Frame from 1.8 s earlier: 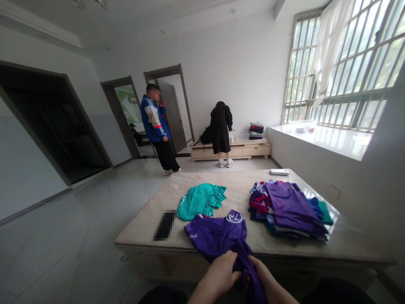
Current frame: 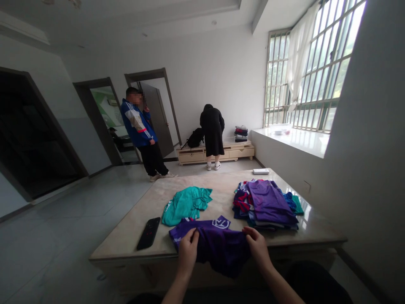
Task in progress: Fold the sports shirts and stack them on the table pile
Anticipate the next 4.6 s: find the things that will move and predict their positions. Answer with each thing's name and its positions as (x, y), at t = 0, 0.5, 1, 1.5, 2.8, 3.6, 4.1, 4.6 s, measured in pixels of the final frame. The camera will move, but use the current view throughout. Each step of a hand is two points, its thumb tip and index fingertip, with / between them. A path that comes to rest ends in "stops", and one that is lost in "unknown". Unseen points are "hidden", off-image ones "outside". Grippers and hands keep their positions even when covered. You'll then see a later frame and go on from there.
purple sports shirt with red stripes: (214, 242) (211, 247) (218, 253) (229, 278) (233, 278) (228, 279) (227, 290) (243, 280)
left hand: (198, 229)/(200, 230) (224, 264)/(228, 246) (210, 243)/(214, 247) (223, 250)/(225, 254) (224, 264)/(226, 253) (209, 237)/(213, 241) (227, 242)/(228, 239) unknown
right hand: (245, 235)/(244, 228) (235, 256)/(226, 250) (244, 237)/(242, 241) (228, 257)/(226, 259) (238, 253)/(229, 248) (236, 248)/(234, 246) (226, 250)/(225, 248) (254, 236)/(252, 238)

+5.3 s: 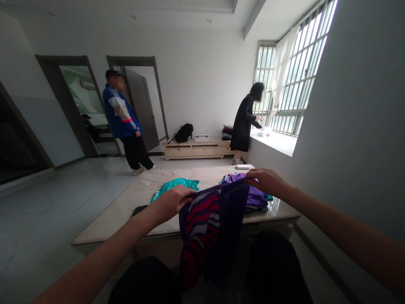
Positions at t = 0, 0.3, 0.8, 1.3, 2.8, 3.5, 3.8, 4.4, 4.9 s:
purple sports shirt with red stripes: (214, 230) (207, 233) (209, 248) (214, 248) (217, 235) (213, 223) (211, 228) (210, 228) (221, 242)
left hand: (192, 198)/(198, 196) (186, 196)/(189, 199) (184, 196)/(188, 196) (190, 202)/(190, 202) (182, 206)/(186, 207) (187, 185)/(181, 183) (187, 186)/(180, 181) (185, 188)/(181, 185) (222, 193)/(220, 193)
right hand: (244, 181)/(245, 182) (242, 195)/(239, 195) (241, 213)/(249, 215) (245, 183)/(243, 186) (246, 189)/(249, 193) (246, 177)/(244, 178) (245, 179)/(243, 178) (249, 183)/(243, 190) (229, 196)/(221, 186)

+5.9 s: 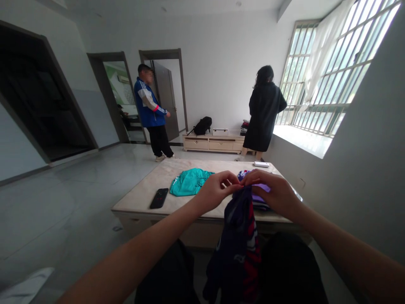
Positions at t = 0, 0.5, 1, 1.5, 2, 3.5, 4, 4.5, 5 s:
purple sports shirt with red stripes: (237, 243) (241, 224) (245, 227) (230, 234) (220, 234) (220, 203) (217, 219) (218, 201) (219, 201)
left hand: (243, 188)/(237, 187) (240, 206)/(241, 199) (232, 209)/(229, 207) (220, 197)/(216, 197) (213, 196)/(209, 194) (217, 233)/(217, 233) (214, 259)/(214, 258) (213, 199)/(212, 190) (208, 222)/(213, 207)
right hand: (248, 187)/(245, 187) (250, 180)/(249, 177) (253, 182)/(249, 178) (251, 190)/(247, 190) (233, 197)/(236, 196) (237, 230)/(235, 228) (237, 259)/(231, 260) (228, 190)/(225, 188) (225, 216)/(220, 210)

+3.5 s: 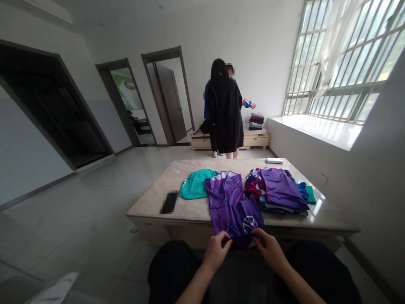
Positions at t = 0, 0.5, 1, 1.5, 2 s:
purple sports shirt with red stripes: (232, 209) (230, 227) (230, 207) (230, 204) (228, 203)
left hand: (231, 242)/(231, 242) (229, 273)/(229, 272) (224, 204)/(222, 193) (220, 228)/(224, 211) (213, 221)/(221, 213)
right hand: (253, 239)/(250, 237) (255, 274)/(248, 275) (240, 195)/(236, 192) (238, 221)/(232, 215) (243, 221)/(233, 214)

